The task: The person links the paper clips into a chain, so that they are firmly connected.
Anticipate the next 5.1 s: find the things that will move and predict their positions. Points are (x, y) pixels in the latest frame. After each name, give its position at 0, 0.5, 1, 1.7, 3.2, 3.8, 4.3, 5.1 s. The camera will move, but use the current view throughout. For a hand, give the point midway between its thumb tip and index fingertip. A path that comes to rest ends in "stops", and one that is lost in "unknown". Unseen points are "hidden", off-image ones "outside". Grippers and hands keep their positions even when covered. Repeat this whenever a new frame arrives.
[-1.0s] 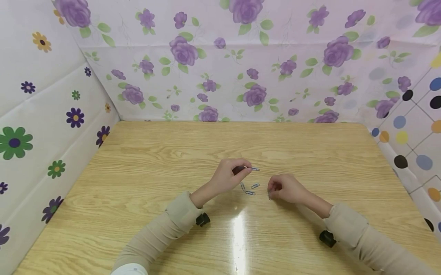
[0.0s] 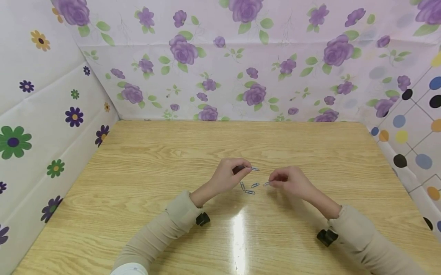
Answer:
blue paper clip: (267, 184) (267, 173) (266, 167) (259, 167) (260, 170) (256, 170) (253, 169) (252, 169)
right hand: (266, 182) (267, 172) (266, 167) (259, 168) (261, 170) (257, 169) (257, 171) (255, 179)

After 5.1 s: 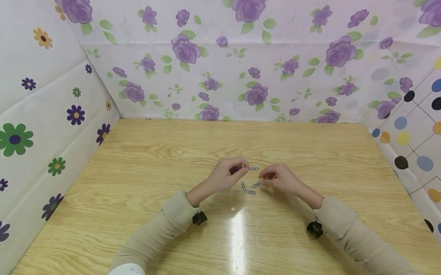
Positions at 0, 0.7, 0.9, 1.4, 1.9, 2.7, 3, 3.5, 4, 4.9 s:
blue paper clip: (256, 185) (256, 185) (256, 185) (256, 186) (258, 184) (260, 181) (262, 178) (264, 174) (265, 167) (257, 171)
right hand: (256, 179) (254, 184) (254, 184) (255, 185) (257, 185) (260, 181) (261, 179) (263, 174) (264, 167) (257, 169)

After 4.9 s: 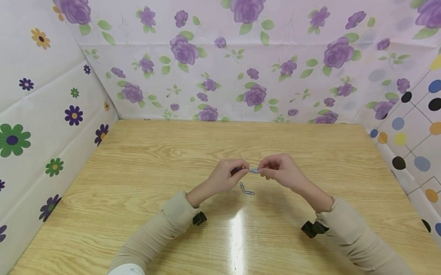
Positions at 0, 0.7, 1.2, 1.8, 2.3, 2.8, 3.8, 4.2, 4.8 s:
blue paper clip chain: (247, 170) (247, 172) (237, 178) (229, 188) (213, 179) (206, 171) stops
blue paper clip: (256, 171) (258, 175) (257, 171) (251, 168) (232, 155) (220, 149) (221, 151) stops
blue paper clip: (249, 192) (249, 192) (249, 192) (249, 192) (249, 192) (249, 192) (250, 193) (250, 183) (249, 175)
left hand: (246, 171) (244, 170) (245, 169) (243, 169) (225, 156) (214, 151) stops
right hand: (255, 170) (258, 173) (258, 171) (253, 171) (250, 182) (248, 189) (248, 192) (249, 184) (248, 176)

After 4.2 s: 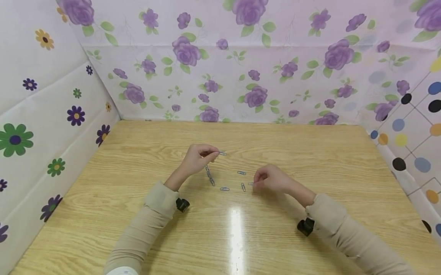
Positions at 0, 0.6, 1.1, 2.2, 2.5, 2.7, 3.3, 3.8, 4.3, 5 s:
blue paper clip: (252, 183) (250, 175) (241, 164) (226, 155) stops
right hand: (251, 184) (249, 176) (240, 164) (224, 154) (224, 154) (225, 155) (227, 156) (226, 155) (232, 160) (239, 170)

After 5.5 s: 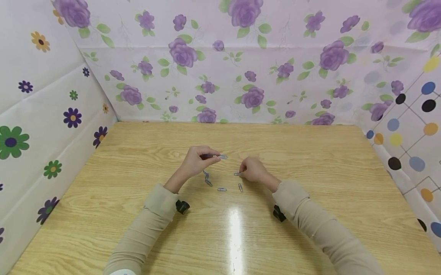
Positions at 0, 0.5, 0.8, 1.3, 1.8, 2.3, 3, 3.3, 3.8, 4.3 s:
blue paper clip: (238, 173) (240, 166) (239, 162) (240, 159) (235, 157) (229, 156) stops
right hand: (237, 174) (238, 168) (238, 164) (240, 160) (234, 157) (229, 156) stops

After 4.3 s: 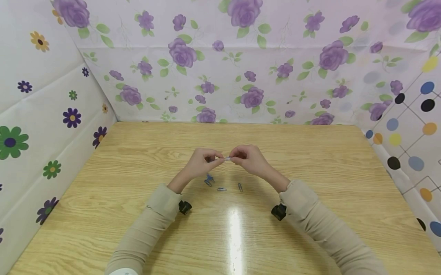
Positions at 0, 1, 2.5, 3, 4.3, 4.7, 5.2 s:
blue paper clip: (240, 187) (240, 187) (242, 184) (242, 177) (231, 160) stops
right hand: (228, 158) (237, 175) (240, 184) (241, 175) (233, 160) (233, 161) (236, 163)

